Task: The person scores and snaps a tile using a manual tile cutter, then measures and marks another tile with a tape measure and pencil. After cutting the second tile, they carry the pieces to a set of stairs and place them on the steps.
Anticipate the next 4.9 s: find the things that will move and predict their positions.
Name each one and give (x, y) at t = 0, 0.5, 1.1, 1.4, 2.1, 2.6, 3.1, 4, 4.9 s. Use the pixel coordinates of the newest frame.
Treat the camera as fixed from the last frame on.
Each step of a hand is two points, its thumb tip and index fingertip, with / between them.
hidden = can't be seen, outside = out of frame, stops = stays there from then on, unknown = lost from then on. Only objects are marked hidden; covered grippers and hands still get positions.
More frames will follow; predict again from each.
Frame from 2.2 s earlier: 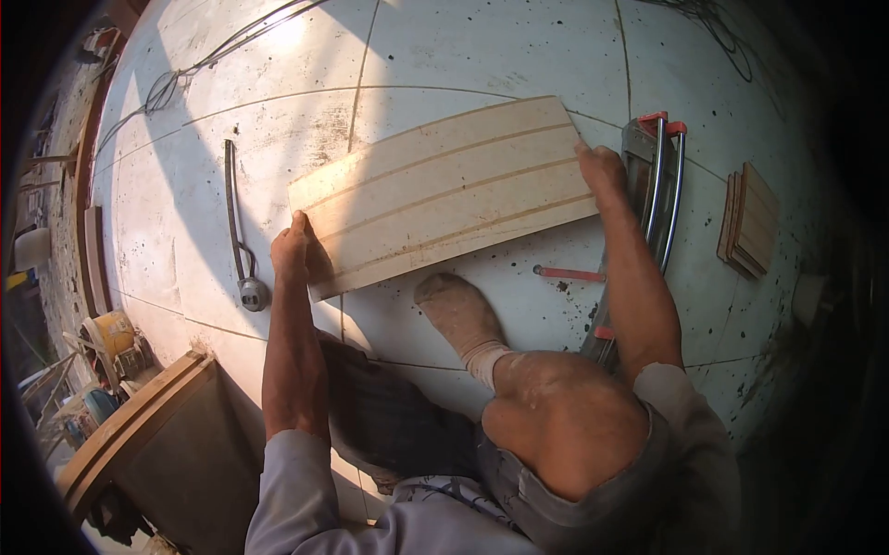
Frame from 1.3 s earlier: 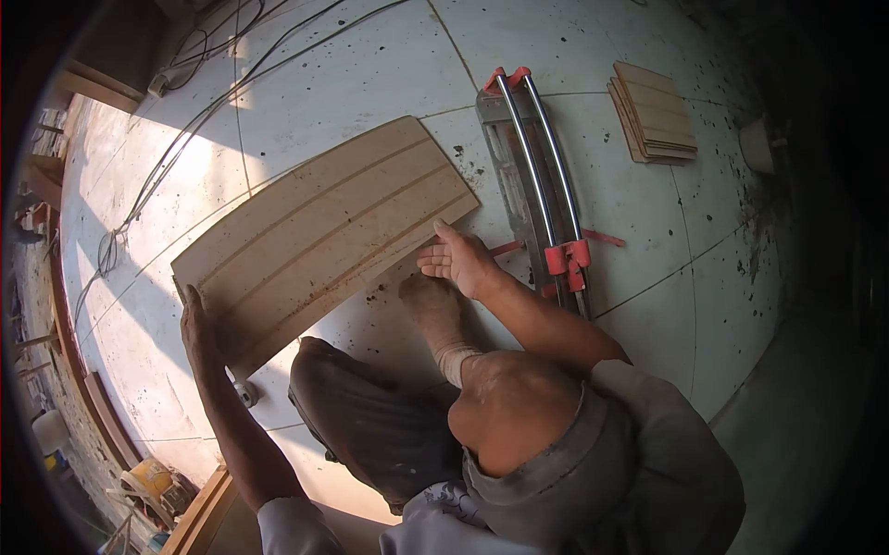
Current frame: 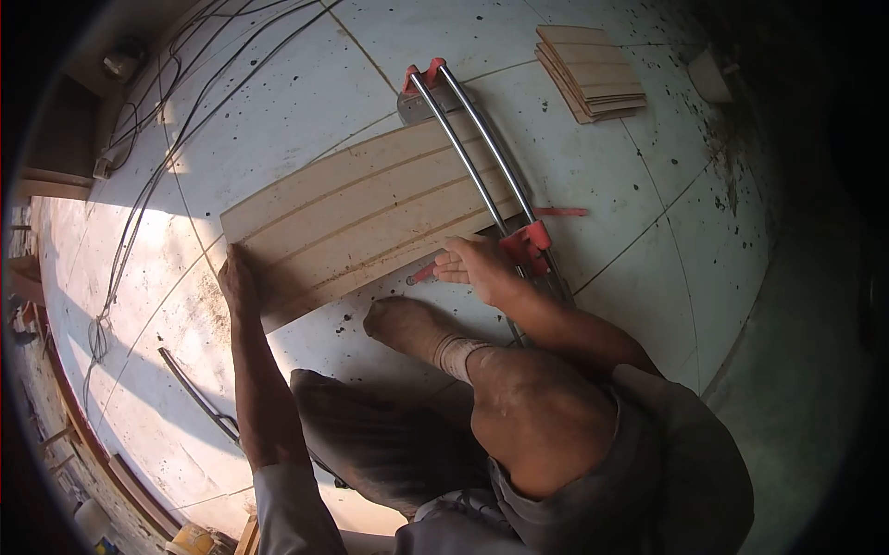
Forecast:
beige striped tile: (372, 215) (385, 215) (407, 196) (450, 173) (465, 166) stops
left hand: (228, 244)/(250, 261) (242, 256)/(256, 277) (263, 233)/(283, 254) (315, 195)/(333, 210) (344, 199)/(353, 204) stops
right hand: (449, 238)/(445, 244) (548, 194)/(550, 202) (522, 147)/(532, 165) (558, 132)/(562, 149) (570, 134)/(575, 141) stops

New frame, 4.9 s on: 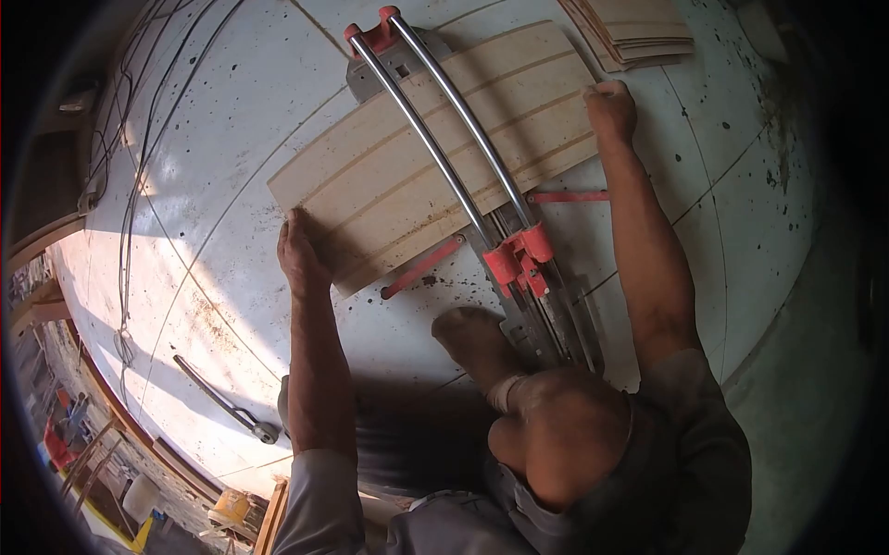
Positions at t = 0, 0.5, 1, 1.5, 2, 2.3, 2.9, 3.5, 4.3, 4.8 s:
right hand: (586, 91)/(597, 91) (586, 91)/(597, 90) (588, 91)/(597, 89) (588, 90)/(596, 87) (588, 92)/(595, 90) (588, 91)/(597, 90) (588, 90)/(595, 89) (587, 92)/(596, 91) (591, 91)/(597, 87) (607, 130)/(629, 116)

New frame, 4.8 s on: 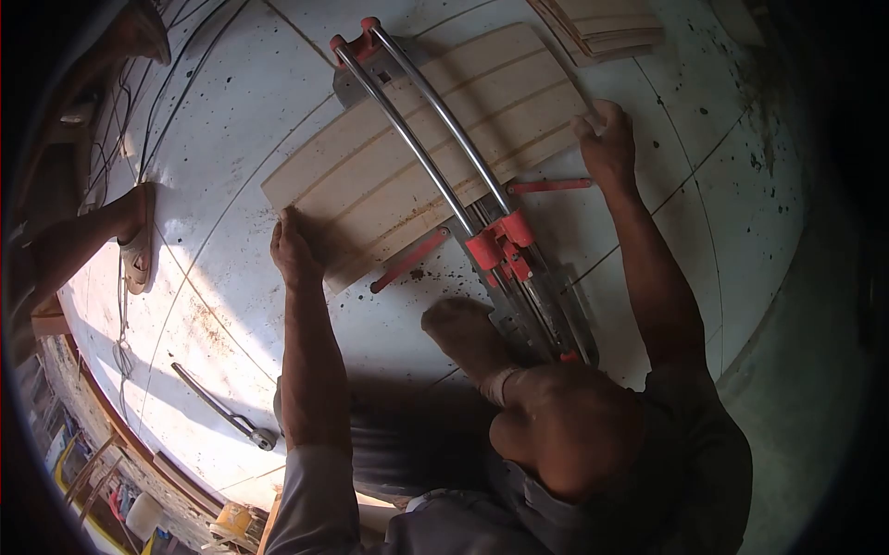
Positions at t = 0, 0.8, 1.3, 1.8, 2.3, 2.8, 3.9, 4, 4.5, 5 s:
beige striped tile: (428, 150) (425, 156) (423, 159) (419, 162) (419, 159) (412, 156) (391, 157) (396, 161) (414, 150) (414, 149)
tile cutter lever with orange and black grip: (567, 355) (574, 359) (564, 327) (558, 310) (556, 312) (461, 149) (473, 148) (461, 150) (469, 149) (459, 147)
right hand: (578, 118)/(599, 103) (566, 375)/(576, 375) (565, 340)/(571, 349) (557, 324)/(561, 337) (551, 325)/(561, 334) (434, 141)/(464, 176) (442, 169)/(449, 160) (436, 170)/(444, 165) (443, 172)/(461, 151) (435, 152)/(462, 143)

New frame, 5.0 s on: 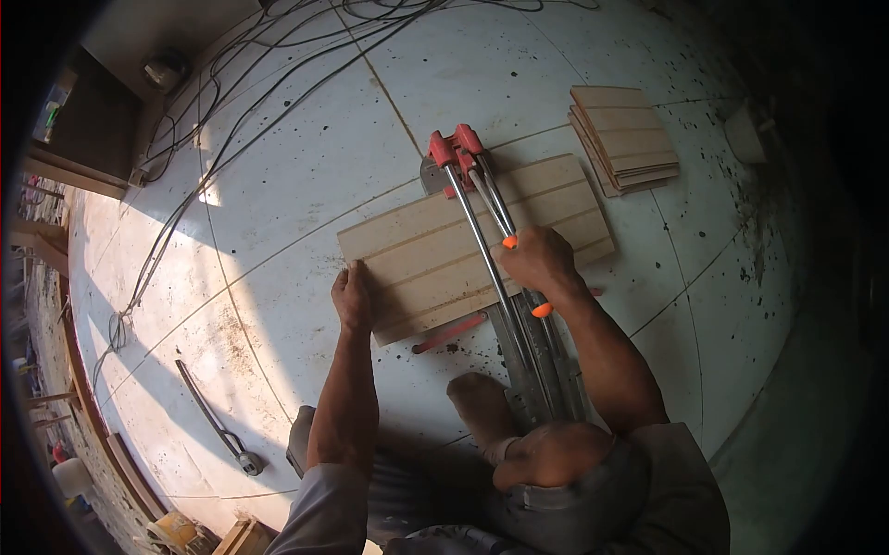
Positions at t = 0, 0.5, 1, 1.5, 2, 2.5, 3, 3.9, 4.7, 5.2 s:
tile cutter lever with orange and black grip: (515, 251) (516, 246) (517, 252) (517, 251) (520, 254) (525, 247) (524, 252) (522, 256) (520, 254) (519, 224)
right hand: (506, 252)/(522, 249) (500, 246)/(518, 247) (503, 264)/(511, 252) (503, 264)/(510, 252) (505, 267)/(526, 254) (508, 257)/(526, 251) (505, 261)/(518, 247) (506, 264)/(509, 254) (508, 265)/(521, 243) (511, 230)/(524, 231)

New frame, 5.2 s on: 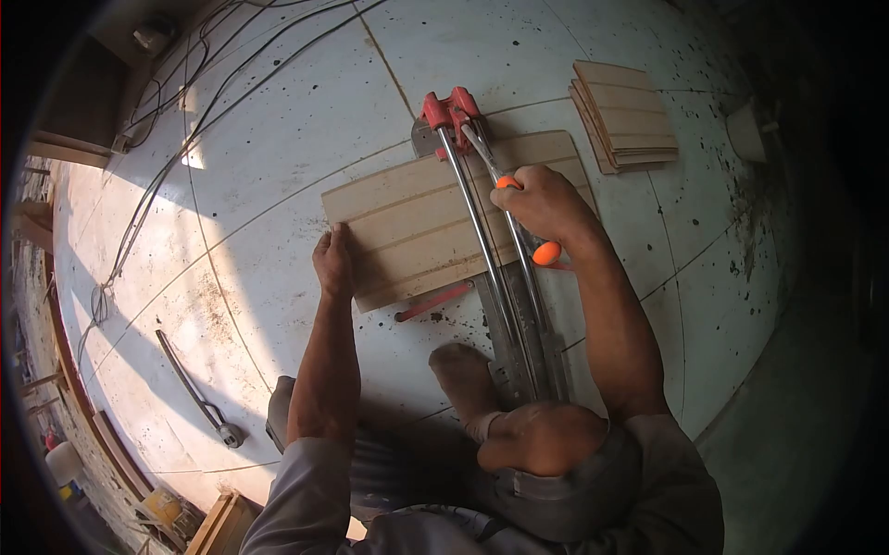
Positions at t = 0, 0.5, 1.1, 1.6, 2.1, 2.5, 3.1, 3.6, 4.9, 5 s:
beige striped tile: (458, 218) (446, 222) (382, 245) (351, 272) (299, 282) (344, 273) (502, 280) (478, 303) (643, 102) (639, 100)
beige striped cut tile piece: hidden hidden (544, 195) (544, 195) (554, 190) (573, 186) (781, 227) hidden (695, 111) (689, 109)
tile cutter lever with orange and black grip: (513, 193) (535, 253) (569, 398) (559, 423) (558, 433) stops
left hand: (337, 224)/(349, 228) (322, 238)/(335, 240) (312, 254)/(327, 251) (279, 292)/(293, 287) (235, 309)/(258, 297) (256, 305)/(281, 311) (322, 290)/(373, 337) (223, 293)/(307, 393) (611, 70)/(598, 98) (612, 70)/(598, 95)
right hand: (507, 196)/(520, 199) (526, 256)/(543, 261) (563, 413)/(582, 401) (559, 441)/(569, 428) (565, 231)/(558, 240) (599, 215)/(589, 222) (743, 309)/(713, 308) unknown

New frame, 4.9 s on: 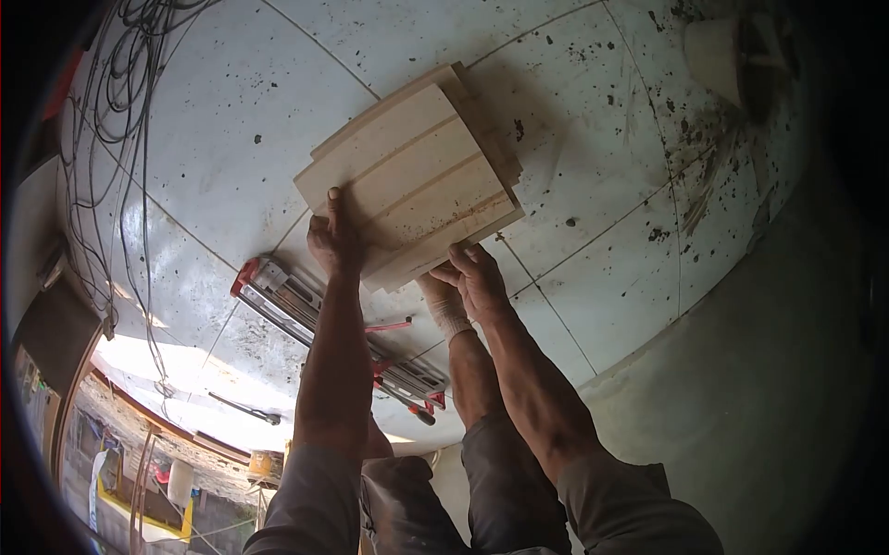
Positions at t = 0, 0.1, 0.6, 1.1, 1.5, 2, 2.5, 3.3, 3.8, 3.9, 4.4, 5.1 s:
beige striped tile: (411, 180) (407, 176) (407, 171) (411, 167) (425, 163) (421, 165) (427, 178) (425, 170) (443, 143) stops
left hand: (334, 189)/(340, 224) (338, 182)/(340, 215) (340, 188)/(342, 204) (332, 168)/(344, 175) (369, 158)/(344, 177) (307, 159)/(323, 164) (316, 148)/(321, 142) (297, 240)/(309, 236) (250, 384)/(266, 369) (238, 411)/(255, 392) (183, 527)/(191, 500) outside
right hand: (453, 244)/(444, 236) (455, 234)/(444, 228) (446, 220)/(444, 230) (461, 123)/(483, 107) (461, 112)/(485, 116) (414, 93)/(436, 47) (368, 131)/(391, 100) (385, 154)/(385, 105) (400, 362)/(422, 343) (342, 386)/(361, 368) (204, 540)/(183, 524) unknown

